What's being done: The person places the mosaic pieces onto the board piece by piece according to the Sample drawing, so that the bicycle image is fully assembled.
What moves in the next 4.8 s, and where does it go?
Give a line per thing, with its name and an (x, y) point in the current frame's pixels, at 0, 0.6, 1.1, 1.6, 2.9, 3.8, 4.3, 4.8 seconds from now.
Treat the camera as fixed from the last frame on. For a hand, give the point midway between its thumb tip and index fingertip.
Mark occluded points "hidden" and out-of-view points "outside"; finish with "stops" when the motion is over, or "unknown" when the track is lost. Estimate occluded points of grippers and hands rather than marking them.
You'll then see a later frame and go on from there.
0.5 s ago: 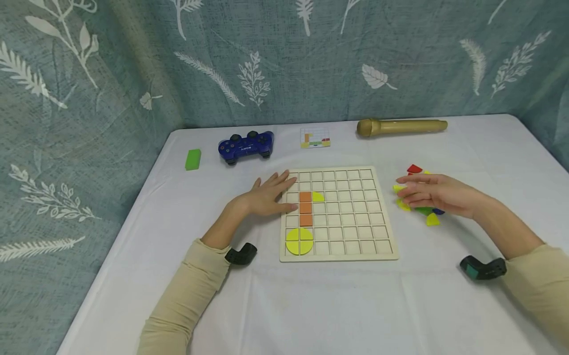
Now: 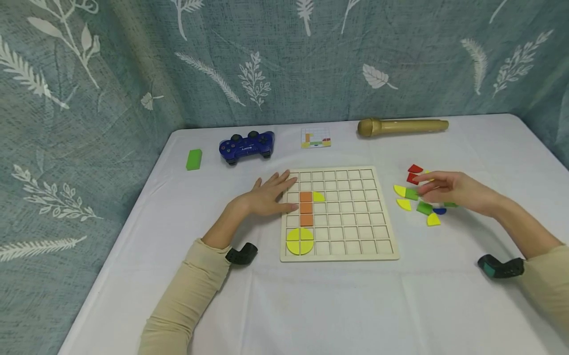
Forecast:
green square tile: (425, 208) (425, 206) (421, 199) (408, 201) (355, 219) (329, 229) (324, 231) (322, 233)
right hand: (403, 189) (401, 201) (402, 198) (394, 201) (339, 214) (314, 224) (308, 227) (307, 225)

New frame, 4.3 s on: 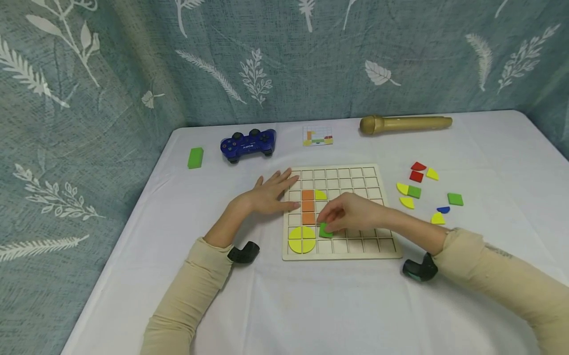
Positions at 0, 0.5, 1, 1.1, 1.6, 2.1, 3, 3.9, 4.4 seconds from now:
right hand: (310, 226) (309, 223) (310, 219) (312, 219) (330, 215) (365, 201) (396, 181) (395, 190) (394, 189)

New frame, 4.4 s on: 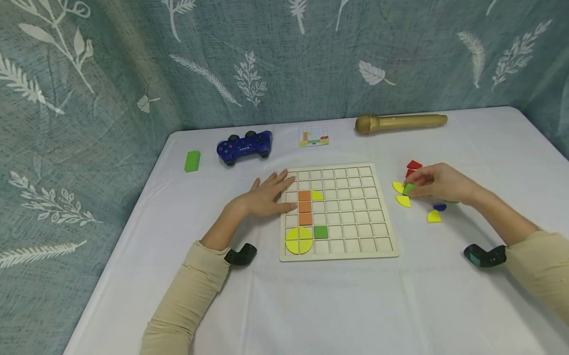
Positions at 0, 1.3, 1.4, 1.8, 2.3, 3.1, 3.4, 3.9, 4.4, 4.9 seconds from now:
green square tile: (410, 189) (383, 199) (381, 201) (368, 208) (349, 223) (336, 229) stops
right hand: (390, 188) (368, 197) (365, 198) (355, 204) (336, 219) (325, 226) (323, 223) (324, 221) (333, 216) (380, 187)

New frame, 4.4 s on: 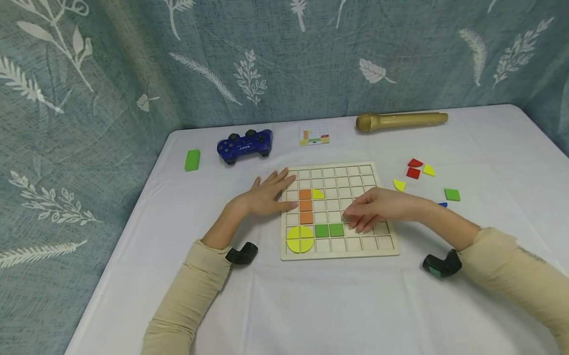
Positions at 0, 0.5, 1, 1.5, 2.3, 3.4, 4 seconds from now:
green square tile: (452, 194) (452, 194) (452, 194) (452, 194) (454, 196) (437, 192) (407, 203)
right hand: (333, 215) (381, 186) (421, 168) (426, 178) (427, 189) (416, 188) (392, 199)

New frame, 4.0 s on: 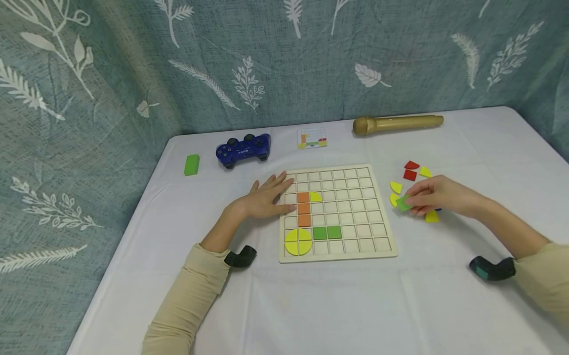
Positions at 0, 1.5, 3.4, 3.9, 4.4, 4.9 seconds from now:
green square tile: (404, 204) (356, 226) (349, 231) stops
right hand: (389, 201) (342, 223) (351, 209) (378, 188) (403, 185) (415, 200)

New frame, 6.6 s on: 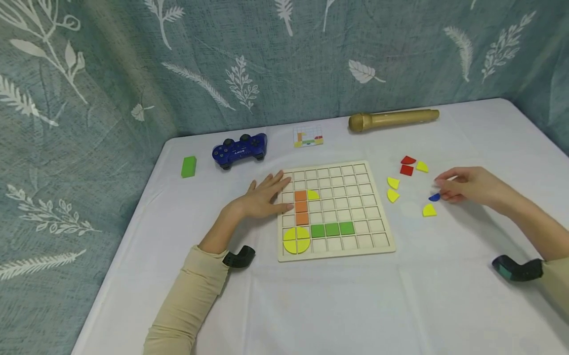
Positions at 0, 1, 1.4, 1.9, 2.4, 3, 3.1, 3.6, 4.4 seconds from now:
blue semicircle tile: (435, 197) (428, 194) (425, 193) (421, 196) (417, 194) (415, 191) (414, 191) (412, 188) (387, 210)
right hand: (419, 183) (407, 192) (405, 191) (403, 189) (398, 190) (399, 189) (399, 189) (391, 190) (371, 203)

